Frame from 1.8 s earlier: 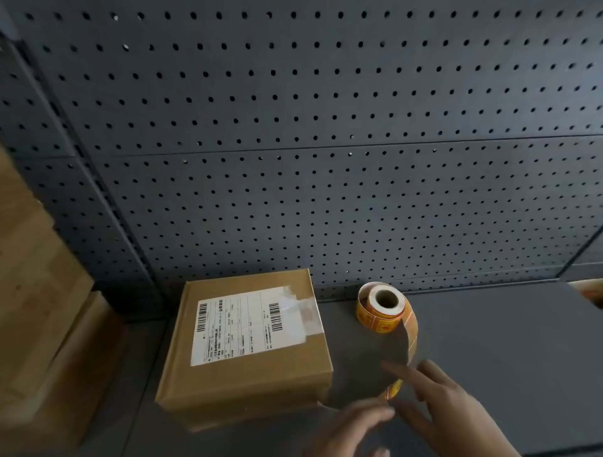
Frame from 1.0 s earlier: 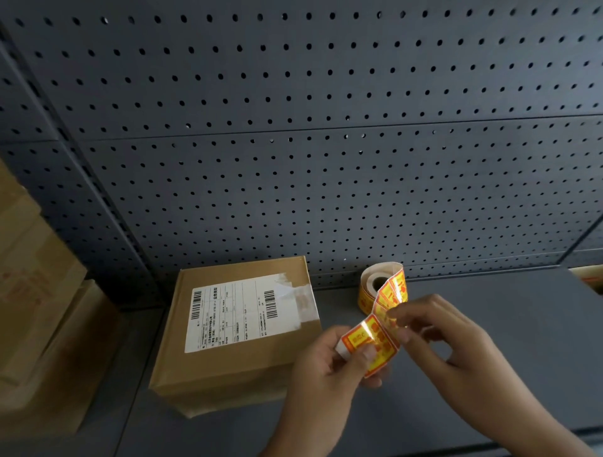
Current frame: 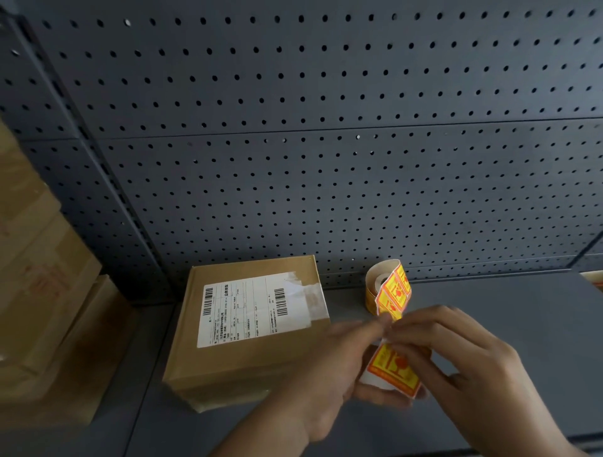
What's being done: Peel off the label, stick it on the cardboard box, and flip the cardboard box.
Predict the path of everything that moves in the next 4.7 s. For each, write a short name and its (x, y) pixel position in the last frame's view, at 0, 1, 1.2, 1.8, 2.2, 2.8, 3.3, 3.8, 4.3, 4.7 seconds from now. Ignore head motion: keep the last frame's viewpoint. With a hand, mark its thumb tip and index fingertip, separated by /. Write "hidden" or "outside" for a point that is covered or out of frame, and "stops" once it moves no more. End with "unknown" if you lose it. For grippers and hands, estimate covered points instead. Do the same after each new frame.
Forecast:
cardboard box with MAKEUP print: (249, 329) (249, 329) (249, 329) (249, 329) (249, 329) (249, 329) (249, 329) (249, 329) (256, 326) (260, 313)
yellow fragile sticker: (396, 367) (300, 341) (233, 327) (178, 276) (181, 274) (186, 279) (189, 281) (188, 280) (181, 278) (181, 278)
left hand: (392, 308)/(415, 334) (306, 308)/(317, 326) (268, 311)/(268, 321) (194, 267)/(191, 282) (198, 268)/(190, 280) (195, 273)/(191, 264) (188, 269)/(201, 269) (184, 268)/(199, 269) (200, 323)/(204, 310) (207, 349)/(192, 297)
right hand: (399, 339)/(389, 340) (330, 320)/(316, 303) (263, 305)/(251, 279) (211, 263)/(205, 266) (210, 272)/(203, 272) (221, 269)/(227, 251) (221, 266)/(227, 266) (228, 259)/(227, 251) (301, 306)/(314, 293) (306, 328)/(318, 283)

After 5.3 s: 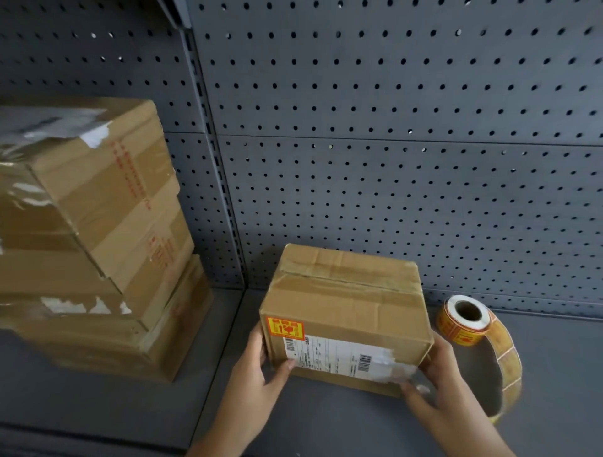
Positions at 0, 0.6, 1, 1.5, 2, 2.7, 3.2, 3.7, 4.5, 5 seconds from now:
cardboard box with MAKEUP print: (347, 318) (350, 318) (356, 323) (340, 320) (342, 329) (342, 331) (335, 327) stops
roll of yellow fragile labels: (464, 320) (464, 320) (464, 320) (464, 320) (464, 320) (464, 320) (464, 320) (467, 316) (474, 305) (473, 309)
left hand: (292, 363)/(276, 316) (349, 421)/(325, 364) (356, 440)/(301, 328) (285, 341)/(264, 315) (308, 374)/(263, 303) (303, 302)/(305, 299) (311, 297)/(300, 267) (485, 371)/(480, 329) (464, 324)/(474, 318) (454, 332)/(465, 328)
right hand: (404, 391)/(411, 328) (425, 284)/(400, 281) unknown

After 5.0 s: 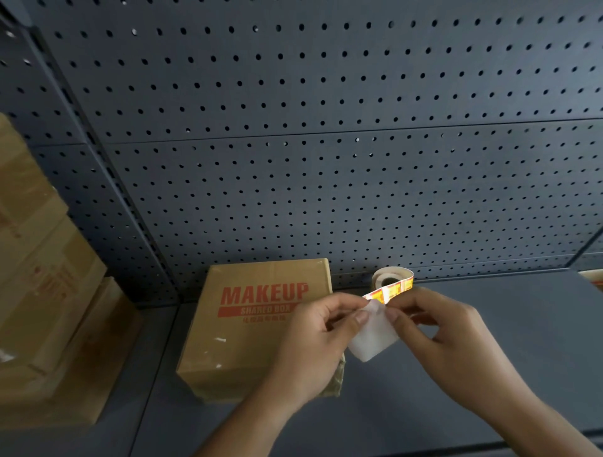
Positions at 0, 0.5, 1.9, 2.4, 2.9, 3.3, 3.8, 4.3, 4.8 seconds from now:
cardboard box with MAKEUP print: (259, 327) (259, 327) (259, 327) (259, 327) (259, 327) (259, 327) (259, 327) (266, 327) (298, 306)
yellow fragile sticker: (377, 297) (428, 271) (260, 278) (257, 287) (253, 288) (254, 288) (540, 266) stops
left hand: (362, 311)/(372, 306) (364, 310)/(369, 300) (207, 260)/(210, 274) (213, 269)/(202, 280) (211, 271)/(200, 269) (209, 264)/(217, 262) (192, 268)/(214, 274) (214, 318)/(219, 300) (251, 313)/(238, 277)
right hand: (388, 317)/(385, 322) (445, 264)/(444, 273) (233, 258)/(227, 260) (230, 266)/(222, 267) (227, 272)/(229, 262) (223, 268)/(238, 262) (280, 241)/(274, 229) (308, 314)/(310, 298) (352, 322)/(368, 267)

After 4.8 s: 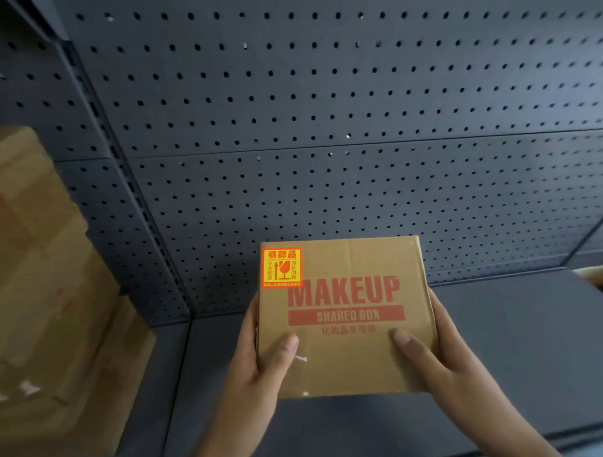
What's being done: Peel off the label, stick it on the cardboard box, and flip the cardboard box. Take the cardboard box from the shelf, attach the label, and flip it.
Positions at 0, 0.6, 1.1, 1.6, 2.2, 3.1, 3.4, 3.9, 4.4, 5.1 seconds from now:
cardboard box with MAKEUP print: (345, 317) (544, 338) outside (601, 302) (540, 282) (513, 274) (521, 267) stops
left hand: (298, 326)/(278, 289) (562, 347)/(522, 292) outside outside outside/(566, 259) (601, 303)/(542, 274) (594, 302)/(544, 288) (549, 326)/(501, 303) outside unknown
right hand: (401, 331)/(409, 276) outside outside outside outside outside outside (602, 320)/(554, 285) (495, 386)/(431, 328) outside/(160, 362)

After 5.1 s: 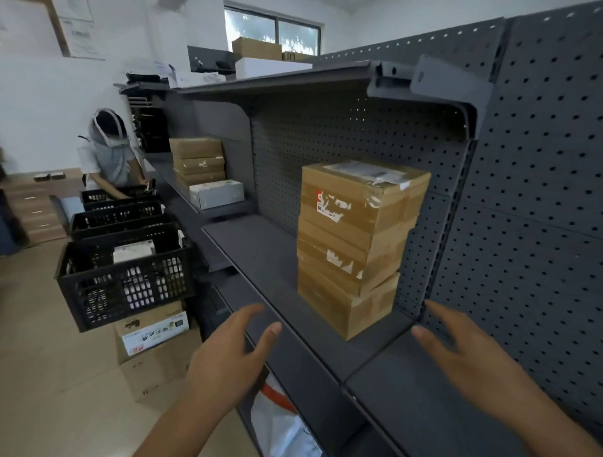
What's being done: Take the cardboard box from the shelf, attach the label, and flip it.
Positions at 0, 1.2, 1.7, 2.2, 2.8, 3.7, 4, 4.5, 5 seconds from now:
cardboard box with torn red-white sticker: (363, 201) (359, 208) (398, 220) (517, 308) (498, 389) (482, 378) stops
left hand: (278, 321)/(266, 298) (313, 151)/(332, 170) (332, 159)/(354, 172) (441, 242)/(448, 242) (454, 339)/(462, 329) (445, 346)/(442, 308) (480, 345)/(488, 315) outside outside
right hand: (416, 324)/(426, 293) (390, 174)/(377, 191) (439, 196)/(420, 206) outside/(570, 306) (584, 418)/(573, 397) outside outside outside outside

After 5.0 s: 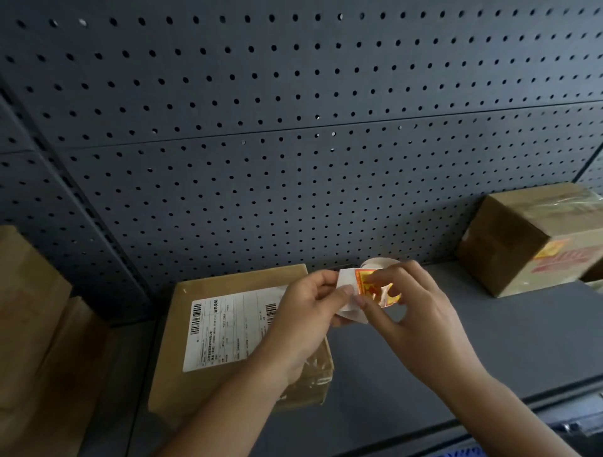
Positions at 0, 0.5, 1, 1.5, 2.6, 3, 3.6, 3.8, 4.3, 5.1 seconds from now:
roll of yellow fragile labels: (380, 273) (375, 271) (380, 280) (375, 286) stops
cardboard box with torn red-white sticker: (237, 344) (237, 344) (237, 344) (237, 344) (237, 344) (237, 344) (237, 344) (237, 344) (237, 344) (250, 325)
yellow fragile sticker: (371, 286) (374, 280) (422, 262) (313, 275) (177, 291) (177, 294) (183, 294) (183, 294) (185, 295) (183, 285)
left hand: (347, 285)/(358, 281) (358, 296)/(368, 292) (360, 303)/(367, 296) (295, 270)/(314, 287) (181, 284)/(181, 289) (183, 288)/(175, 293) (179, 280)/(187, 281) (176, 279)/(187, 284) (174, 282)/(188, 281) (191, 338)/(181, 304)
right hand: (359, 301)/(369, 285) (381, 300)/(370, 291) (448, 257)/(439, 257) (344, 285)/(333, 278) (201, 285)/(195, 289) (199, 288)/(194, 291) (195, 280)/(213, 271) (191, 281)/(215, 285) (204, 277)/(214, 281) (288, 311)/(296, 284)

